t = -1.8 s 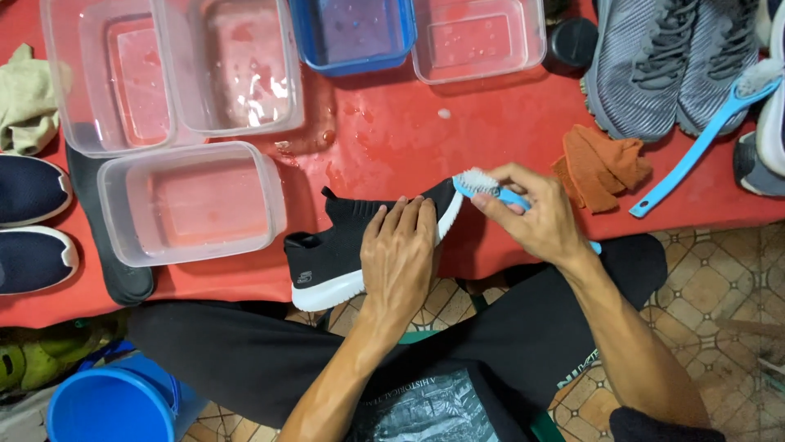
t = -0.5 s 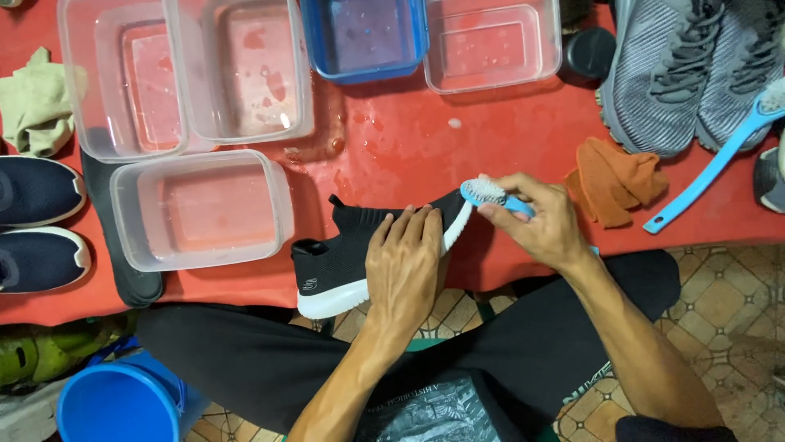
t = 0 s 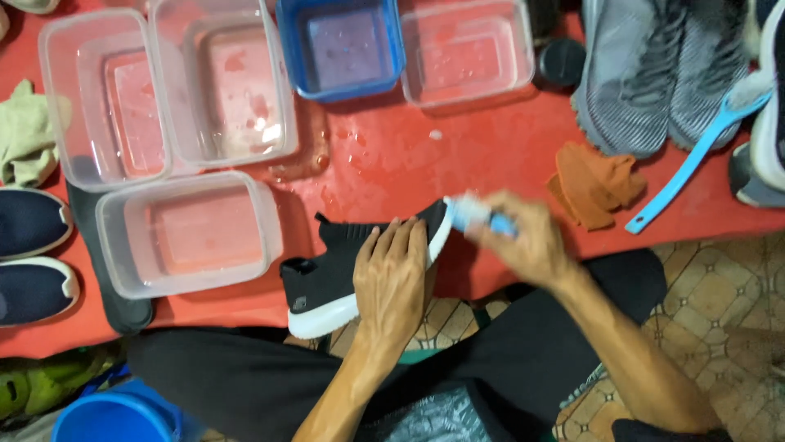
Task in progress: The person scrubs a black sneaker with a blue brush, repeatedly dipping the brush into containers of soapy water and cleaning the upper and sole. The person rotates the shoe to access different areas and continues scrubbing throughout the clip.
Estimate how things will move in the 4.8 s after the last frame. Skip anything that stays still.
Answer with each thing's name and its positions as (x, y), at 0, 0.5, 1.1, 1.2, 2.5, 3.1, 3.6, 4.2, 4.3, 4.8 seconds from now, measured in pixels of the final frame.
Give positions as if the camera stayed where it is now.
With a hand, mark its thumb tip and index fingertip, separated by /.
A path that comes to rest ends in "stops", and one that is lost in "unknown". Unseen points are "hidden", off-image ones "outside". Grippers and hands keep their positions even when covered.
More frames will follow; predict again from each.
black slip-on sneaker with white sole: (356, 265) (357, 260) (355, 264) (357, 261) (355, 262) (360, 273) (370, 319) (380, 371) (371, 369) (400, 371)
blue long-handled scrub brush: (505, 226) (499, 238) (498, 232) (507, 220) (525, 193) (518, 170) (563, 248) (523, 259) (518, 262) (544, 292)
left hand: (413, 247)/(421, 225) (419, 243)/(424, 226) (415, 243)/(422, 225) (416, 243)/(424, 225) (427, 251)/(420, 228) (421, 255)/(424, 234) (427, 332)/(436, 299) outside/(456, 370) (423, 435)/(449, 376) outside/(447, 400)
right hand: (471, 227)/(475, 215) (455, 246)/(457, 232) (459, 237)/(459, 219) (458, 241)/(463, 225) (497, 184)/(506, 154) (497, 155)/(515, 129) (564, 228)/(558, 178) (515, 247)/(524, 196) (515, 250)/(524, 206) (505, 306)/(516, 231)

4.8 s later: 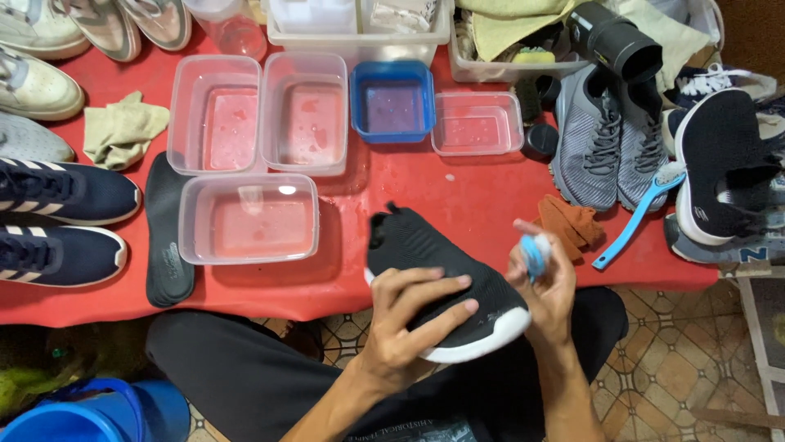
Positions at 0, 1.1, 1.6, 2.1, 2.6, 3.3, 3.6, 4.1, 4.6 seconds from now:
black slip-on sneaker with white sole: (444, 282) (383, 256) (391, 259) (391, 252) (390, 251) (396, 248) (393, 248) (404, 243) (406, 241)
blue long-handled scrub brush: (536, 264) (473, 273) (486, 255) (496, 259) (465, 228) (359, 112) (414, 190) (481, 267) (482, 260)
left hand: (460, 332)/(474, 306) (347, 295)/(332, 265) (347, 304)/(333, 272) (374, 292)/(353, 252) (387, 286)/(369, 256) (399, 288)/(386, 232) (399, 289)/(391, 227) (408, 285)/(395, 219) (407, 282)/(397, 218)
right hand: (510, 267)/(516, 226) (471, 278)/(433, 238) (463, 252)/(469, 226) (483, 253)/(491, 236) (436, 217)/(444, 192) (308, 115)/(314, 92) (385, 186)/(380, 154) (440, 258)/(448, 238) (449, 254)/(457, 235)

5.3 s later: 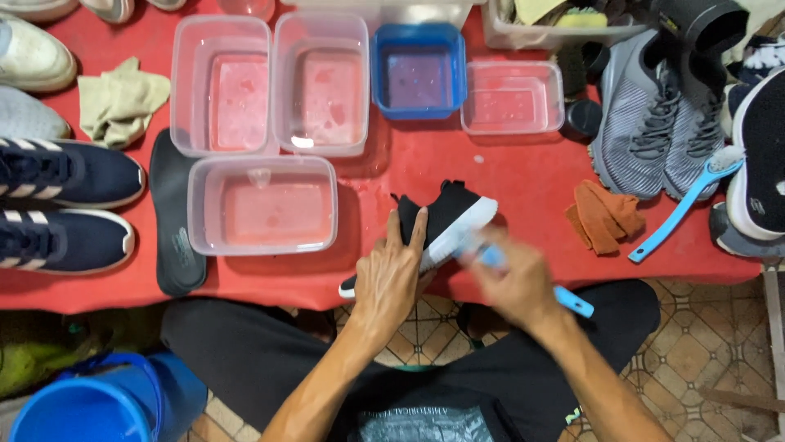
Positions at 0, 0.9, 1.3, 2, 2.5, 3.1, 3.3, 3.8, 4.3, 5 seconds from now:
blue long-handled scrub brush: (513, 268) (531, 259) (532, 250) (507, 269) (513, 257) (499, 260) (491, 267) (504, 250) (538, 216) (392, 89)
right hand: (461, 259)/(470, 236) (482, 247)/(483, 225) (489, 235)/(499, 215) (464, 256)/(477, 238) (476, 245)/(490, 236) (468, 254)/(478, 234) (456, 254)/(465, 235) (482, 240)/(487, 234) (521, 199)/(527, 199) (333, 104)/(332, 85)

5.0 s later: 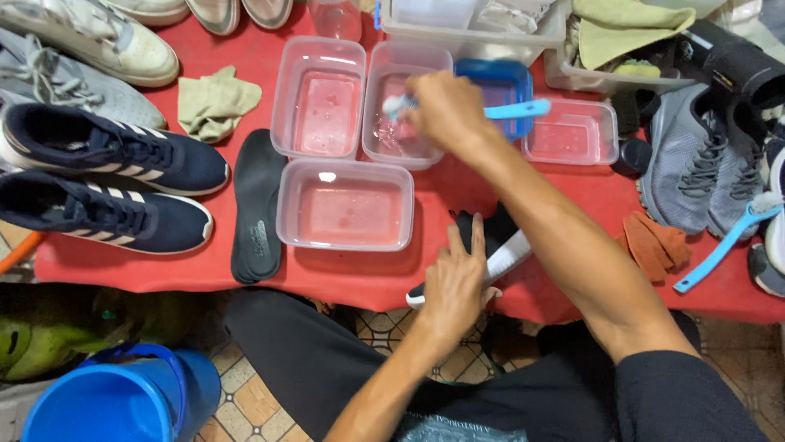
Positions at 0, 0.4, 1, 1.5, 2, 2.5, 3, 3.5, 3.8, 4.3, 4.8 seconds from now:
black slip-on sneaker with white sole: (488, 249) (480, 249) (496, 248) (503, 239) (502, 237) (501, 237) (501, 235) (500, 233) (501, 236) (503, 234) (512, 232)
blue long-handled scrub brush: (466, 110) (545, 270) (524, 309) (519, 313) (529, 297) (530, 293) (518, 305) (527, 303) (533, 287) (543, 288) (579, 287)
left hand: (496, 296)/(477, 215) (480, 301)/(460, 238) (476, 306)/(469, 248) (477, 299)/(478, 235) (483, 292)/(476, 237) (481, 293)/(477, 237) (482, 292)/(477, 235) (480, 294)/(478, 236) (481, 293)/(477, 237) (484, 290)/(479, 238) (474, 282)/(488, 240)
right hand: (410, 119)/(410, 102) (509, 255)/(516, 240) (497, 290)/(506, 289) (490, 293)/(499, 297) (513, 279)/(515, 287) (515, 277)/(521, 282) (501, 290)/(502, 297) (518, 294)/(507, 294) (521, 271)/(524, 275) (510, 273)/(521, 272) (527, 270)/(532, 248)

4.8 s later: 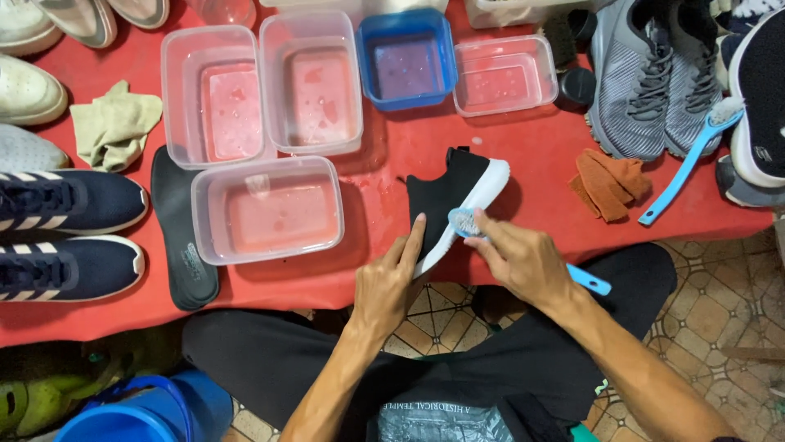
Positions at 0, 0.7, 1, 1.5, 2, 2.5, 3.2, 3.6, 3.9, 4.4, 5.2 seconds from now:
black slip-on sneaker with white sole: (448, 206) (449, 208) (450, 213) (450, 212) (452, 224) (465, 233) (461, 237) (446, 242) (437, 244) (444, 237) (465, 231)
blue long-handled scrub brush: (525, 252) (518, 255) (540, 236) (506, 270) (507, 294) (513, 329) (564, 263) (397, 106) (370, 80) (411, 121) (540, 295)
left hand: (420, 265)/(422, 220) (420, 267)/(423, 223) (420, 266)/(426, 223) (414, 267)/(421, 220) (417, 298)/(421, 252) (426, 323)/(442, 262) (426, 316)/(434, 263) (421, 320)/(426, 265) (431, 304)/(423, 265) (421, 310)/(424, 257) (413, 319)/(439, 260)
right hand: (471, 242)/(471, 219) (478, 242)/(482, 221) (493, 223)/(496, 202) (456, 261)/(460, 246) (473, 282)/(483, 268) (477, 317)/(489, 288) (539, 252)/(551, 251) (333, 117)/(349, 102) (325, 99)/(337, 94) (359, 120)/(360, 105) (497, 290)/(506, 281)

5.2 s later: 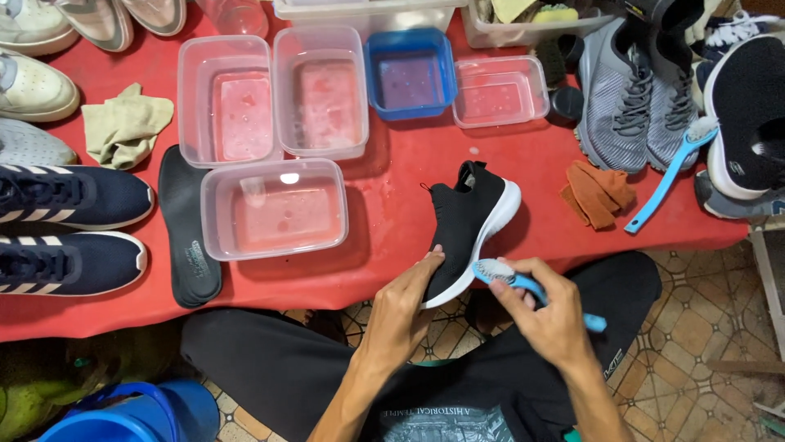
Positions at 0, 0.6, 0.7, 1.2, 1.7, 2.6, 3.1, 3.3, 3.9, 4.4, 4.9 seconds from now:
black slip-on sneaker with white sole: (466, 230) (472, 237) (471, 237) (472, 236) (476, 237) (482, 240) (474, 242) (473, 243) (476, 245) (475, 245) (472, 240)
blue long-handled scrub brush: (536, 292) (524, 311) (520, 318) (516, 329) (523, 328) (525, 329) (534, 304) (528, 312) (536, 298) (514, 320) (512, 301)
left hand: (414, 314)/(441, 256) (432, 321)/(450, 263) (437, 321)/(453, 264) (442, 316)/(454, 263) (444, 315)/(457, 266) (462, 316)/(463, 270) (448, 317)/(454, 272) (446, 316)/(453, 272) (433, 328)/(456, 277) (455, 313)/(454, 275) (443, 310)/(452, 273)
right hand: (495, 287)/(504, 279) (485, 296)/(502, 298) (481, 305)/(496, 306) (472, 320)/(489, 308) (478, 317)/(494, 299) (484, 321)/(496, 304) (502, 293)/(514, 296) (491, 309)/(507, 311) (494, 292)/(508, 288) (469, 327)/(478, 307) (473, 315)/(486, 303)

